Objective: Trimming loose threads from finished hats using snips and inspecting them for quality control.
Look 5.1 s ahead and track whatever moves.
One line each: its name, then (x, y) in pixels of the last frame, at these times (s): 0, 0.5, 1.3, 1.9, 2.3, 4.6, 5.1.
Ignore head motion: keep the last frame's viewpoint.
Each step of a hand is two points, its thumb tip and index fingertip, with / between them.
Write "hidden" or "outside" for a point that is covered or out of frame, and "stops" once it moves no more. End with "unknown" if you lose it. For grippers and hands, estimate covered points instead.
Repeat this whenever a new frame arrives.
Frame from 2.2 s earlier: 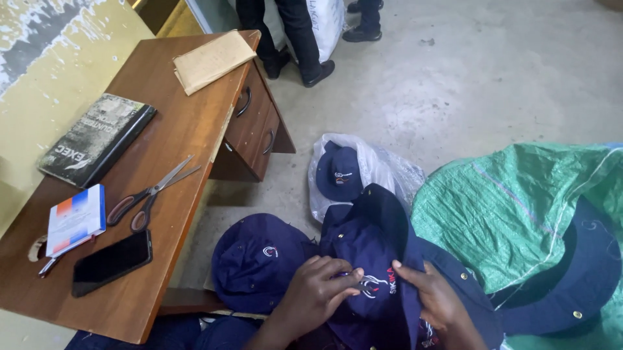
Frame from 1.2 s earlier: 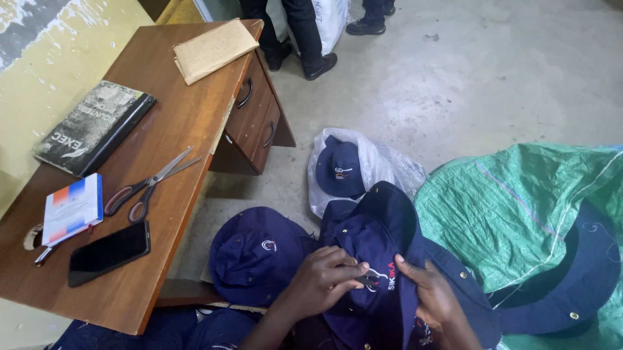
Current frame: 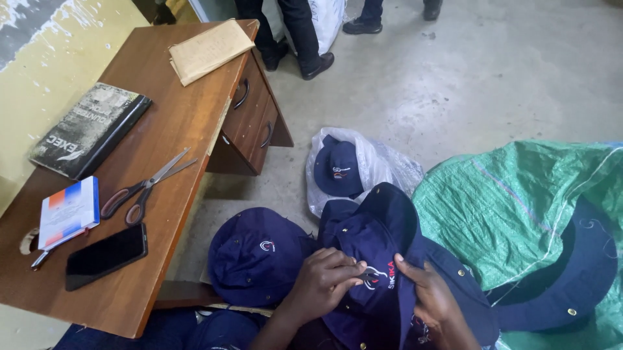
navy embroidered bucket hat: (371, 262) (370, 262) (371, 263) (368, 258) (380, 253) hidden (384, 261)
small purple thread snips: (363, 275) (364, 280) (366, 273) (347, 332) (353, 279) hidden hidden
left hand: (362, 279)/(367, 266) (367, 284)/(371, 271) (366, 273)/(369, 268) (367, 333)/(383, 332) (353, 274)/(362, 244) (388, 332)/(386, 336) (339, 262)/(340, 237)
right hand: (401, 256)/(427, 270) (394, 256)/(386, 255) (396, 258)/(404, 266) (395, 280)/(388, 261) (418, 277)/(393, 271) unknown

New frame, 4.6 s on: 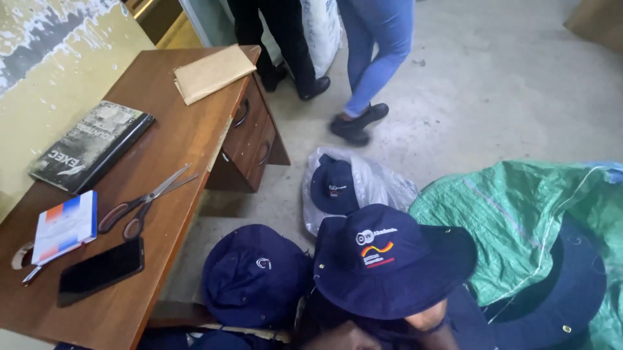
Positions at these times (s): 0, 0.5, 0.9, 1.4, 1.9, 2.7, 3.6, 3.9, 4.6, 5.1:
navy embroidered bucket hat: hidden (375, 278) (375, 272) (378, 261) (377, 260) (372, 260) (270, 252) (230, 270) (245, 277) (245, 277)
navy embroidered bucket hat: (465, 321) (465, 321) (465, 321) (465, 321) (465, 321) (465, 321) (465, 321) (465, 321) (389, 301) (366, 265)
small purple thread snips: hidden hidden (350, 288) (335, 318) (342, 287) (364, 284) hidden hidden (370, 291) (305, 257)
left hand: outside (334, 277)/(336, 252) (345, 280)/(349, 255) (354, 314)/(376, 313) (358, 286)/(335, 253) (369, 291)/(361, 267) (269, 273)/(269, 258) (242, 288)/(243, 277) (386, 293)/(373, 275) (321, 251)/(319, 250)

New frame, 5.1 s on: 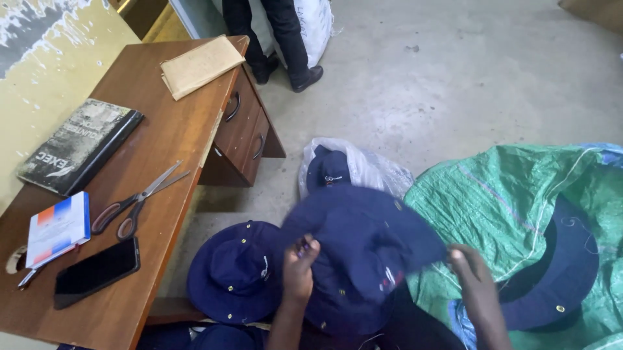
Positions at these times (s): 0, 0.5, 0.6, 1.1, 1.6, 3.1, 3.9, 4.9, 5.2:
navy embroidered bucket hat: (360, 255) (363, 259) (364, 261) (352, 260) (377, 261) stops
small purple thread snips: (303, 249) (289, 245) (290, 248) (282, 252) hidden (364, 293) (369, 293) stops
left hand: (319, 243)/(317, 242) (298, 251)/(301, 242) (299, 252)/(302, 245) (287, 240)/(289, 242) (344, 270)/(334, 240) (367, 302)/(366, 282) stops
right hand: (454, 253)/(450, 245) (395, 301)/(389, 296) (382, 292)/(382, 267) (408, 303)/(380, 282) (391, 287)/(394, 262) (407, 306)/(393, 282) (399, 291)/(394, 271) (405, 307)/(395, 291) (393, 291)/(396, 267)

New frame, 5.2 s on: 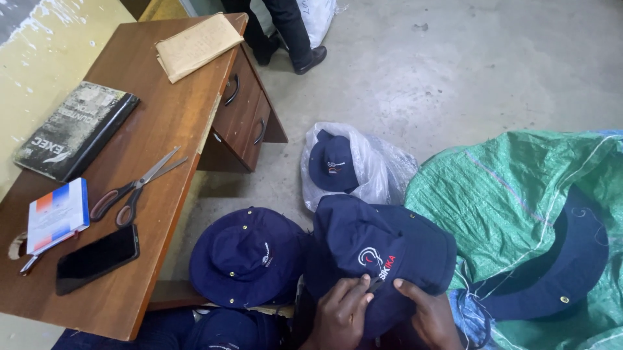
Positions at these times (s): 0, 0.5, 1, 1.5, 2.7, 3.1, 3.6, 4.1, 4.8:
right hand: (395, 282)/(399, 258) (391, 287)/(394, 262) (395, 285)/(404, 257) (396, 287)/(403, 261) (397, 290)/(404, 265) (398, 290)/(402, 264) (397, 294)/(402, 263) (397, 294)/(399, 266) (403, 297)/(398, 272)

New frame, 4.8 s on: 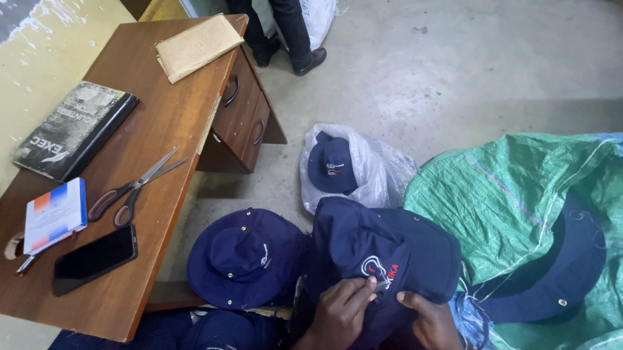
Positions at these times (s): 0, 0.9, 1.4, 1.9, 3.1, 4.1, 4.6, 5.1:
small purple thread snips: (375, 288) (367, 282) (370, 279) (369, 280) (366, 283) (365, 271) (374, 271) (375, 273)
left hand: (371, 291)/(374, 280) (365, 292)/(363, 274) (369, 286)/(366, 271) (364, 287)/(364, 275) (366, 289)/(364, 276) (367, 281)/(379, 270) (374, 275)/(381, 260) (373, 278)/(382, 264)
right hand: (403, 296)/(398, 272) (406, 305)/(396, 268) (408, 314)/(382, 283) (411, 311)/(391, 277) (403, 315)/(385, 286) (402, 284)/(398, 259) (404, 269)/(426, 232) (405, 272)/(422, 240)

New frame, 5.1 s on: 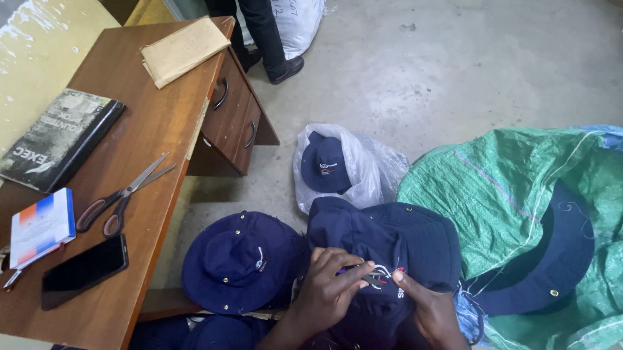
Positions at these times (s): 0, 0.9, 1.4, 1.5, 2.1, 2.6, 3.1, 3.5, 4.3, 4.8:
navy embroidered bucket hat: (381, 262) (378, 263) (379, 262) (379, 261) (378, 261) (377, 262) (365, 261) (367, 256) (371, 252) (371, 253)
small purple thread snips: (366, 275) (367, 277) (367, 274) (368, 274) (367, 272) (364, 274) (332, 253) hidden hidden (353, 314)
left hand: (364, 280)/(372, 265) (368, 280)/(373, 271) (363, 275)/(370, 264) (364, 275)/(372, 266) (365, 273)/(371, 265) (366, 276)/(372, 270) (320, 238)/(338, 238) (360, 281)/(367, 269) (363, 295)/(380, 274) (383, 324)/(373, 276)
right hand: (396, 272)/(413, 239) (392, 278)/(427, 232) (392, 276)/(414, 232) (392, 277)/(414, 234) (393, 278)/(428, 231) (392, 276)/(421, 232) (375, 285)/(373, 257) (385, 283)/(376, 260) (397, 277)/(390, 264) (401, 271)/(391, 251)

